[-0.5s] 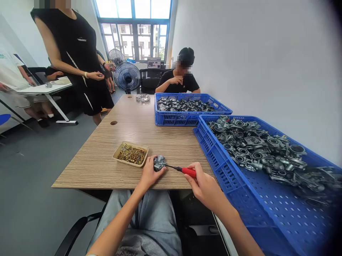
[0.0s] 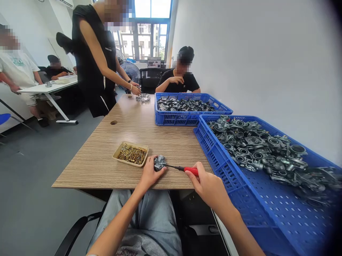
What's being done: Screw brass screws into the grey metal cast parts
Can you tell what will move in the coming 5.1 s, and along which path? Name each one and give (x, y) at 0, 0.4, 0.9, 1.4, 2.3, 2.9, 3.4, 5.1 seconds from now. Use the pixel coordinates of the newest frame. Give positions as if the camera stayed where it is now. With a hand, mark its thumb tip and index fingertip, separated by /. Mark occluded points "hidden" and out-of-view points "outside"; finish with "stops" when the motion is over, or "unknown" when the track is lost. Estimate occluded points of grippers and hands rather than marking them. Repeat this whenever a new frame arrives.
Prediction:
red-handled screwdriver: (184, 169) (184, 169) (183, 170) (187, 167) (190, 167) (170, 168) (172, 156) hidden
grey metal cast part: (160, 163) (159, 163) (159, 163) (160, 164) (164, 164) (159, 161) (159, 145) hidden
left hand: (164, 167)/(159, 156) (165, 167)/(159, 156) (164, 167)/(159, 156) (165, 168)/(160, 157) (166, 171)/(159, 154) (160, 168)/(160, 161) (160, 167)/(161, 159) (162, 168)/(164, 164)
right hand: (189, 171)/(192, 172) (188, 171)/(192, 171) (187, 174)/(188, 172) (191, 166)/(195, 171) (192, 165)/(195, 171) (169, 169)/(170, 174) (170, 154)/(172, 158) unknown

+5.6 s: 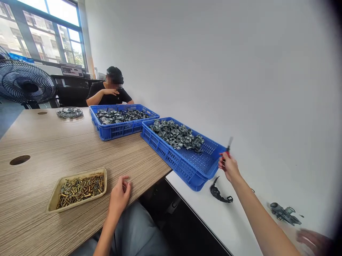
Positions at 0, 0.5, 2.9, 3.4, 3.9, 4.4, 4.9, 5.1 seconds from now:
red-handled screwdriver: (227, 152) hidden hidden hidden (186, 135) (183, 133) (184, 136) (186, 140)
left hand: (130, 183)/(130, 179) (130, 183)/(130, 179) (129, 185)/(131, 184) stops
right hand: (220, 151)/(220, 156) (182, 148)/(183, 148) (174, 148)/(177, 150) (180, 139)/(185, 139) (184, 138)/(185, 138) (187, 135)/(184, 135) (182, 138)/(182, 137) (183, 142)/(184, 142)

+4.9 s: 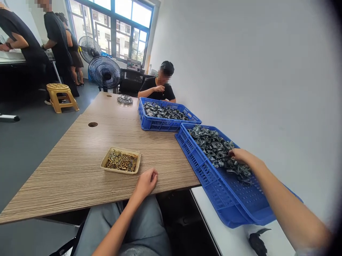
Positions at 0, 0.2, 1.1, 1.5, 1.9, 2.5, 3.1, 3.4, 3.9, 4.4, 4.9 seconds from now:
red-handled screwdriver: (230, 154) (231, 159) (226, 171) (226, 172) (211, 172) (188, 171) (168, 185) (169, 186) (187, 184) (190, 178) (189, 177)
grey metal cast part: hidden hidden hidden hidden hidden (179, 152) (154, 171) (154, 171) (155, 172) (156, 174) (161, 170)
left hand: (156, 176)/(157, 177) (156, 175)/(158, 177) (156, 176)/(158, 177) (156, 176)/(157, 177) (155, 179)/(157, 178) (163, 181)/(152, 161) (160, 177)/(153, 161) (158, 177)/(154, 163) (158, 178)/(154, 163) (157, 176)/(155, 168) (163, 176)/(162, 164)
right hand: (226, 155)/(227, 153) (226, 160)/(227, 160) (221, 174)/(228, 175) (221, 174)/(229, 176) unknown

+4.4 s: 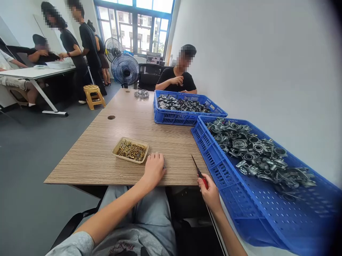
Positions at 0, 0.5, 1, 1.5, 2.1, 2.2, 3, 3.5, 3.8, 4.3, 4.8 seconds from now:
red-handled screwdriver: (200, 175) (199, 173) (199, 174) (199, 174) (199, 174) (199, 174) (199, 175) (201, 174) (201, 174) (177, 198) (167, 206)
small brass screw: hidden hidden hidden hidden hidden hidden hidden hidden hidden (158, 189) (158, 212)
left hand: (163, 168)/(162, 160) (169, 168)/(168, 156) (148, 162)/(149, 155) (121, 147)/(125, 146) (123, 146)/(126, 146) (122, 146)/(125, 146) (123, 146)/(126, 146) (124, 144)/(124, 145) (123, 143)/(124, 144) (158, 189)/(156, 191) (156, 213)/(159, 213)
right hand: (199, 177)/(198, 175) (200, 177)/(198, 175) (198, 178)/(198, 177) (198, 178)/(199, 177) (198, 178)/(199, 176) (198, 178)/(198, 176) (198, 178)/(197, 175) (200, 177)/(199, 175) (200, 177)/(199, 175) (171, 195)/(168, 204) (164, 206)/(158, 213)

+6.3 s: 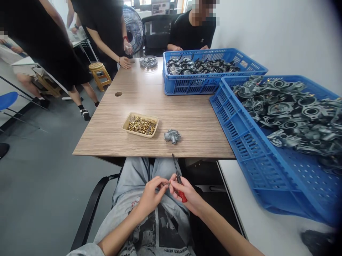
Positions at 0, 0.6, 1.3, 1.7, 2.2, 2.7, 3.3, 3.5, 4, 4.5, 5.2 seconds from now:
red-handled screwdriver: (179, 181) (179, 180) (175, 179) (178, 174) (182, 169) (182, 168) (182, 168) (185, 167) (192, 165) (198, 160) (209, 149)
small brass screw: (168, 184) (168, 184) (167, 181) (168, 139) hidden hidden hidden hidden hidden hidden hidden
left hand: (167, 185)/(170, 185) (167, 185)/(169, 185) (166, 182)/(169, 181) (167, 141)/(169, 138) (174, 133)/(176, 132) (175, 133)/(178, 132) (178, 138)/(180, 132) (176, 140)/(178, 134) (173, 143)/(177, 139) (173, 143)/(176, 142) (173, 143)/(175, 142)
right hand: (172, 180)/(172, 182) (171, 179)/(172, 183) (169, 178)/(171, 182) (173, 173)/(174, 178) (177, 169)/(178, 173) (177, 168)/(178, 172) (177, 168)/(178, 172) (180, 167)/(181, 172) (185, 166)/(184, 166) unknown

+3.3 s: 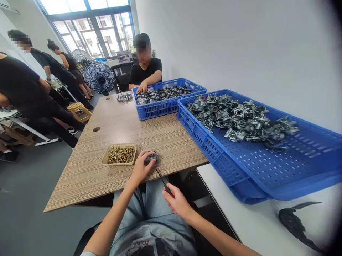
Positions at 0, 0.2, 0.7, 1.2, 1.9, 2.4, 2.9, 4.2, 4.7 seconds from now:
red-handled screwdriver: (166, 188) (168, 186) (174, 183) (175, 176) (176, 164) (173, 164) (172, 165) (167, 166) (168, 164)
left hand: (155, 159)/(156, 153) (155, 161)/(155, 155) (153, 165)/(155, 160) (152, 165)/(154, 163) (152, 165)/(154, 163) (152, 165)/(154, 163) (152, 164)/(148, 155) (153, 164)/(151, 153) (152, 164)/(151, 153)
right hand: (161, 189)/(164, 194) (163, 188)/(166, 193) (167, 185)/(168, 185) unknown

